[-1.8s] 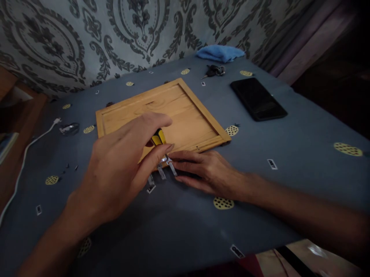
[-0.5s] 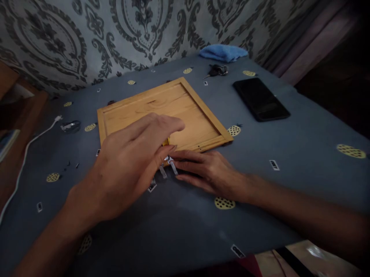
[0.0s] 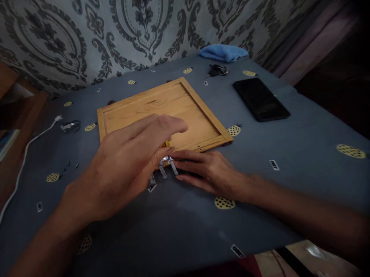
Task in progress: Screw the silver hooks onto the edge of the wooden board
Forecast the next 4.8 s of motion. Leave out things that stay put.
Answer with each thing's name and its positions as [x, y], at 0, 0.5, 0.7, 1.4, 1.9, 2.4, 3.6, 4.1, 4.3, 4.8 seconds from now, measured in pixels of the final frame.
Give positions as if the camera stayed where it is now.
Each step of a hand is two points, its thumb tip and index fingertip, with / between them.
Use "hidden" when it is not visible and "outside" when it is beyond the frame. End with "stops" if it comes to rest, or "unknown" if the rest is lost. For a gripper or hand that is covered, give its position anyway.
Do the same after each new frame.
yellow and black screwdriver: [167, 143] [163, 141] [161, 139] [166, 142] [166, 142] hidden [164, 140] [167, 142] [167, 143] [147, 126]

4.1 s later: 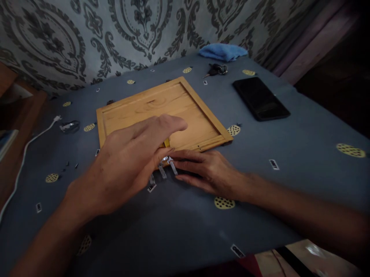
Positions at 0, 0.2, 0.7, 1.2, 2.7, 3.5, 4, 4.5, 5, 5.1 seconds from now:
yellow and black screwdriver: [166, 142] [166, 143] [146, 127] [158, 136] [169, 141] [173, 144] [162, 136] [164, 138] stops
left hand: [163, 143]/[184, 127] [163, 144]/[181, 127] [150, 125]/[159, 103] [160, 138]/[170, 117] [173, 143]/[186, 124] [170, 147]/[196, 130] [168, 141]/[174, 120] [169, 141]/[176, 125] [173, 142]/[177, 130] [174, 142]/[174, 131]

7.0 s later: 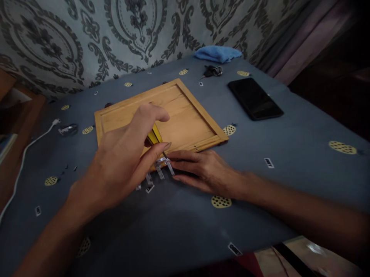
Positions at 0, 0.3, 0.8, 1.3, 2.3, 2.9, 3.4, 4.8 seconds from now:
yellow and black screwdriver: [157, 138] [159, 140] [162, 141] [162, 140] [165, 142] [159, 138] [109, 131] [160, 164]
left hand: [163, 141]/[168, 120] [163, 143]/[175, 127] [162, 146]/[177, 127] [161, 144]/[178, 125] [167, 144]/[175, 135] [164, 140]/[165, 126] [127, 132]/[111, 94] [170, 170]/[163, 160]

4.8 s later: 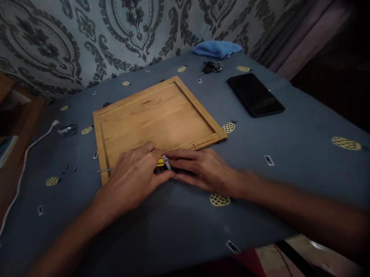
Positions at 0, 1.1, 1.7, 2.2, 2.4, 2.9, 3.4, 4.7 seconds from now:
yellow and black screwdriver: [158, 163] [155, 170] [157, 172] [64, 136] [40, 137] [132, 144] [138, 145] [119, 147]
left hand: [168, 169]/[161, 159] [170, 169]/[163, 161] [169, 169]/[163, 160] [82, 119]/[96, 131] [43, 110]/[62, 119] [141, 135]/[139, 142] [149, 140]/[148, 144] [73, 165]/[73, 161]
right hand: [174, 174]/[164, 165] [182, 168]/[172, 166] [181, 170]/[169, 168] [182, 169]/[171, 171] [181, 170]/[171, 172] [181, 171]/[172, 173] [181, 172]/[171, 172] [183, 168]/[165, 170]

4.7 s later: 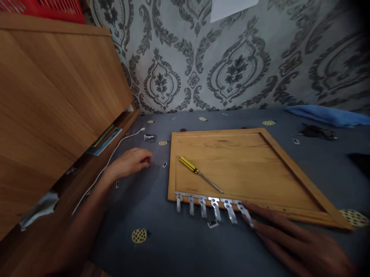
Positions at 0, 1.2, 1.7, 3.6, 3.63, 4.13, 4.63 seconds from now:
left hand: [154, 165]/[152, 161] [179, 174]/[180, 176] [242, 195]/[246, 199] [148, 164]/[147, 158] [149, 163]/[148, 157] [147, 158]/[146, 154] [156, 154]/[151, 150]
right hand: [265, 232]/[243, 219] [265, 236]/[247, 226] [260, 233]/[248, 225] [271, 237]/[242, 222] [271, 236]/[242, 222] [266, 235]/[243, 223] [265, 230]/[244, 224]

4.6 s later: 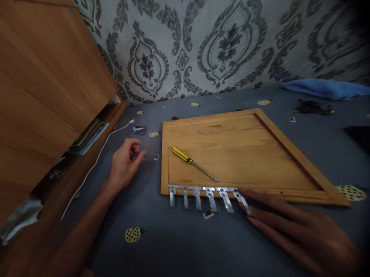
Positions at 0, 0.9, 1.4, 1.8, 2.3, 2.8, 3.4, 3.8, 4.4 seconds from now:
left hand: [144, 148]/[140, 143] [143, 145]/[138, 144] [125, 138]/[121, 136] [129, 141]/[125, 135] [147, 158]/[146, 150] [148, 160]/[147, 153] [147, 158]/[146, 152] [146, 158]/[143, 155] [149, 158]/[147, 158]
right hand: [262, 215]/[240, 211] [261, 217]/[239, 211] [271, 222]/[242, 208] [262, 217]/[240, 210] [262, 218]/[237, 209] [259, 219]/[241, 214] [259, 217]/[243, 213] [259, 219]/[247, 215] [259, 220]/[248, 215]

